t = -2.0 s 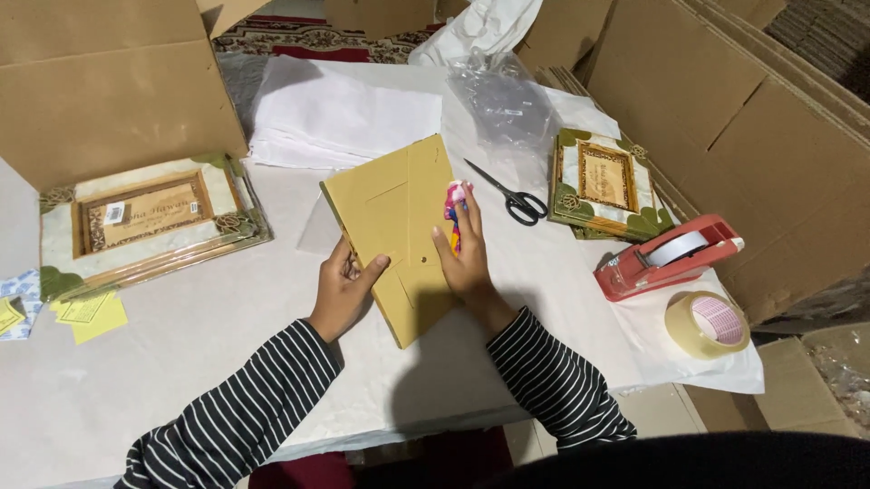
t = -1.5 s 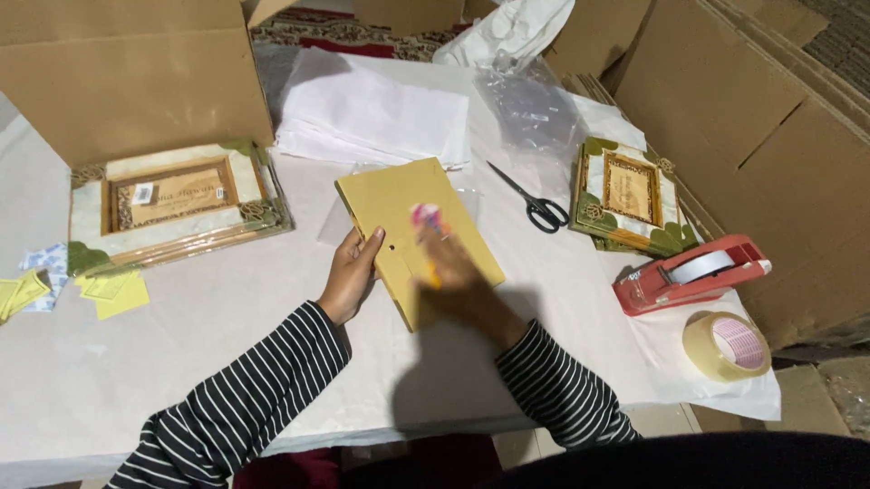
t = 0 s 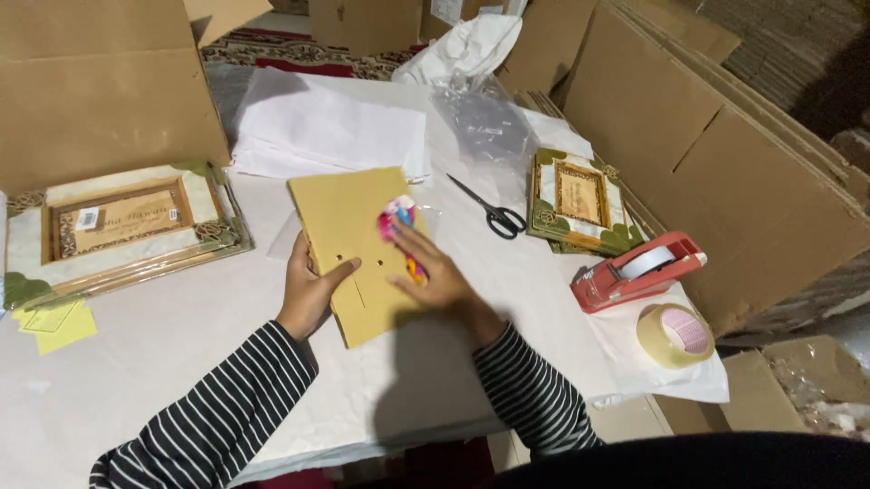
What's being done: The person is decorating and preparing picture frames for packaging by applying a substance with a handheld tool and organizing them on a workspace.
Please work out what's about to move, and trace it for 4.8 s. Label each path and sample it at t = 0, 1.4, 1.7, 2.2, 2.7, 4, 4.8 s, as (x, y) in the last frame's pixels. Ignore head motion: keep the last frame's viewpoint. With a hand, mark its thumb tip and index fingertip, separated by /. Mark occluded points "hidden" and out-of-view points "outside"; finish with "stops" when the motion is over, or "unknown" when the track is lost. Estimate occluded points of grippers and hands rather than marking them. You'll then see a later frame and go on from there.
green and white picture frame with tan back: (367, 251) (368, 255) (370, 253) (373, 247) (384, 245) (418, 256) (390, 263)
small pink multicolored cloth: (400, 228) (382, 255) (350, 271) (356, 266) (393, 254) (473, 219) (460, 230)
left hand: (358, 257)/(331, 229) (351, 255)/(327, 236) (349, 252)/(327, 235) (354, 262)/(321, 215) (367, 270)/(334, 214) (387, 310)/(369, 272) (343, 284)/(325, 263)
right hand: (386, 284)/(387, 230) (365, 310)/(369, 274) (349, 328)/(341, 291) (352, 347)/(344, 279) (380, 325)/(380, 271) (467, 228)/(475, 199) (459, 283)/(461, 262)

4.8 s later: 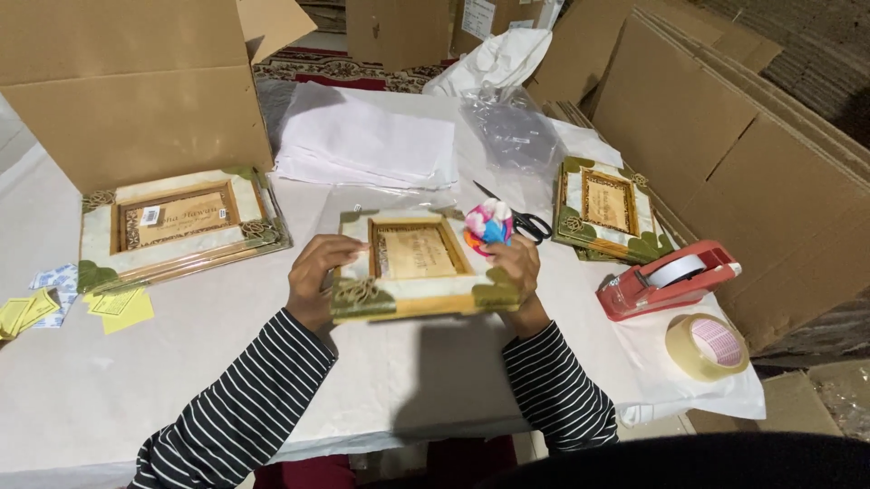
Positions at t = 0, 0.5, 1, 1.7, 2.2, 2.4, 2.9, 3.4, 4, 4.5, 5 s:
green and white picture frame with tan back: (419, 258) (397, 242) (332, 207) (360, 224) (371, 234) (391, 229) (397, 234) (422, 283) (424, 287) stops
small pink multicolored cloth: (487, 227) (471, 228) (505, 208) (519, 226) (519, 226) (519, 226) (519, 226) (517, 214) (377, 288) (428, 222) (402, 257)
left hand: (375, 276)/(359, 256) (327, 248)/(340, 264) (292, 216)/(293, 232) (302, 220)/(291, 244) (297, 233)/(312, 247) (328, 224)/(298, 210) (375, 245)/(356, 218) (387, 258)/(392, 255) (367, 231)/(375, 276) (394, 264)/(395, 269) (391, 259)/(395, 268)
right hand: (484, 280)/(487, 260) (464, 253)/(467, 241) (486, 215)/(502, 211) (453, 240)/(435, 230) (419, 256)/(421, 257) (453, 256)/(446, 247) (476, 230)/(481, 221) (522, 226)/(523, 204) (384, 304)/(366, 282) (433, 236)/(428, 221) (410, 275)/(405, 260)

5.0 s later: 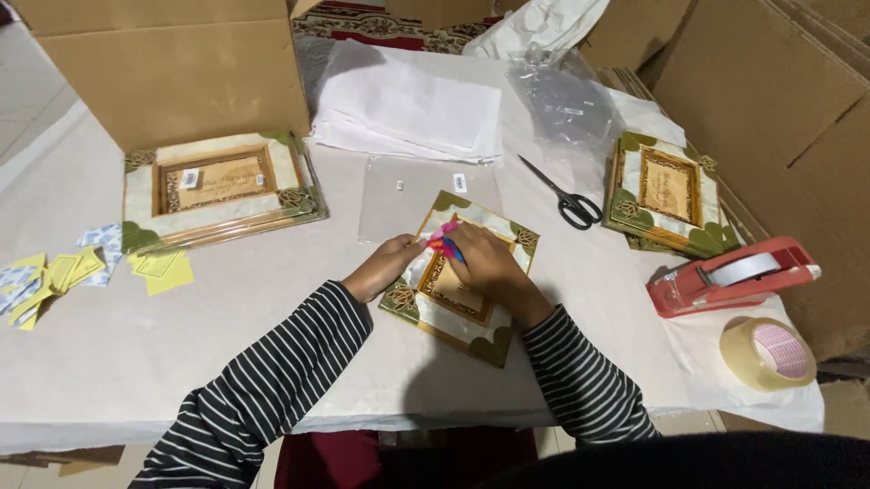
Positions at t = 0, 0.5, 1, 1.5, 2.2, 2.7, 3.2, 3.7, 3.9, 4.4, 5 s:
small pink multicolored cloth: (444, 240) (409, 288) (442, 290) (467, 230) (447, 291) (483, 246) (458, 229) (440, 260) (430, 282) (476, 289) (505, 219)
left hand: (428, 238)/(431, 248) (425, 237)/(428, 247) (435, 245)/(434, 253) (441, 258)/(435, 250) (439, 263)/(433, 250) (436, 261)/(432, 250) (434, 260)/(429, 250) (435, 257)/(426, 253) (435, 255)/(427, 252) (434, 262)/(429, 252) (434, 262)/(429, 255)
right hand: (447, 257)/(443, 241) (417, 307)/(406, 303) (432, 309)/(422, 305) (470, 241)/(460, 238) (445, 306)/(438, 304) (488, 252)/(484, 249) (467, 232)/(463, 225) (444, 267)/(433, 255) (436, 292)/(430, 274) (495, 287)/(474, 290) (527, 233)/(509, 228)

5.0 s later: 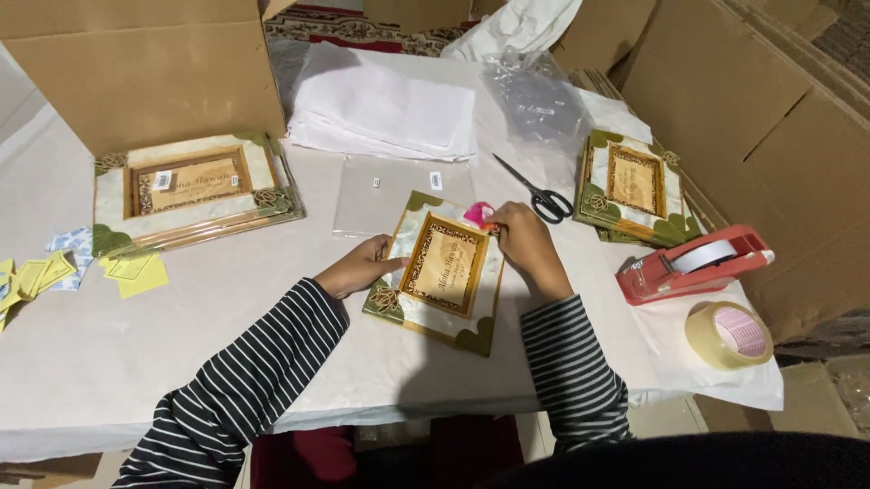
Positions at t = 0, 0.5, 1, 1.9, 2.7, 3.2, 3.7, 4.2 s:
small pink multicolored cloth: (480, 216) (488, 243) (477, 304) (444, 337) (413, 313) (400, 297) (395, 283) (408, 229)
right hand: (503, 229)/(486, 226) (494, 262)/(490, 254) (478, 317)/(471, 303) (441, 342)/(438, 333) (423, 320)/(420, 313) (396, 309)/(396, 292) (397, 287)/(395, 285) (425, 229)/(413, 227)

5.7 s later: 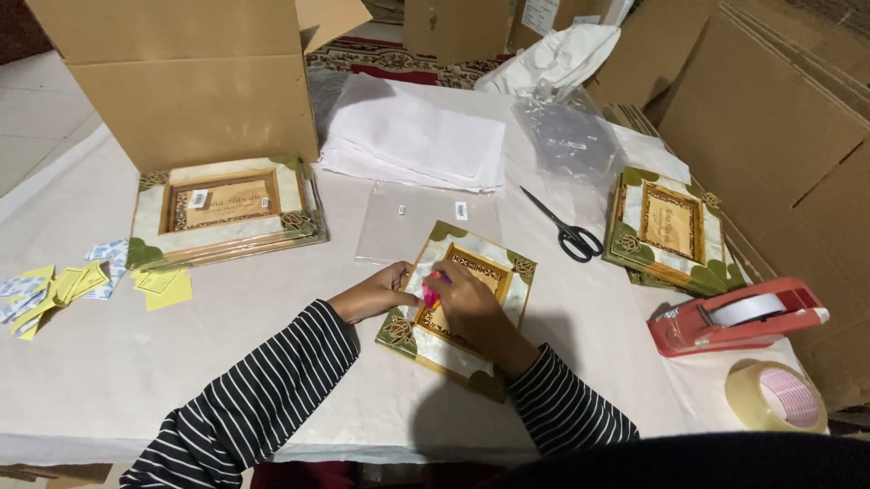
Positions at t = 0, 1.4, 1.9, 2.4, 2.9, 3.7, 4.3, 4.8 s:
small pink multicolored cloth: (432, 288) (481, 331) (430, 324) (414, 325) (395, 308) (460, 224) (511, 239) (522, 267)
left hand: (424, 302)/(425, 277) (427, 304)/(425, 278) (425, 304)/(423, 280) (419, 284)/(426, 277) (402, 243)/(408, 264) (423, 292)/(421, 272) (431, 289)/(426, 271) (439, 293)/(432, 275)
right hand: (441, 288)/(428, 284) (489, 338)/(475, 337) (432, 331)/(423, 321) (411, 324)/(408, 320) (402, 328)/(387, 312) (466, 233)/(460, 225) (514, 253)/(505, 243) (526, 272)/(519, 265)

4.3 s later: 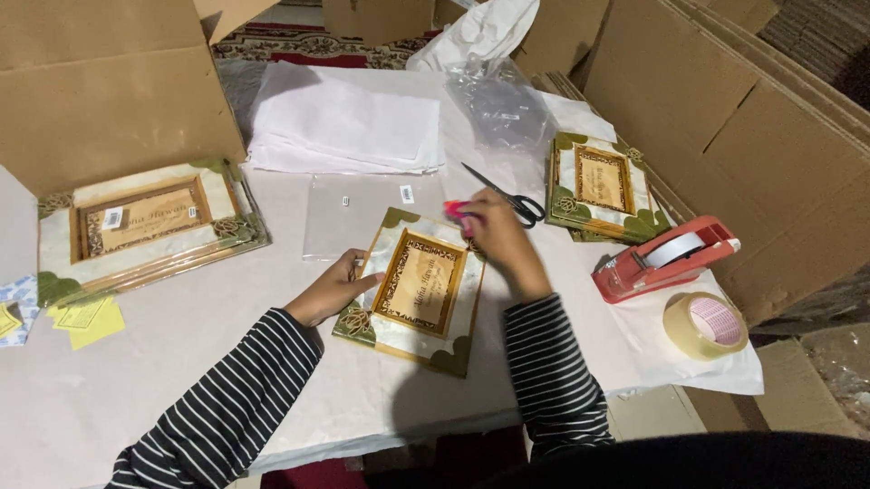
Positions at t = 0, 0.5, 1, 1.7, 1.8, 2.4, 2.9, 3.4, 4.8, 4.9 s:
small pink multicolored cloth: (459, 215) (474, 240) (450, 336) (351, 329) (353, 334) (366, 327) (390, 311) (433, 248) (411, 296) (426, 313)
left hand: (387, 274)/(379, 258) (395, 277)/(386, 261) (391, 280)/(383, 263) (371, 257)/(373, 259) (372, 257)/(374, 261) (373, 259)/(375, 262) (379, 265)/(377, 257) (388, 275)/(383, 255) stops
right hand: (464, 227)/(454, 219) (479, 245)/(471, 239) (455, 344)/(438, 336) (353, 331)/(335, 323) (354, 338)/(337, 332) (382, 335)/(372, 329) (400, 324)/(393, 320) (440, 256)/(433, 254) (425, 294)/(410, 299) (437, 305)/(423, 314)

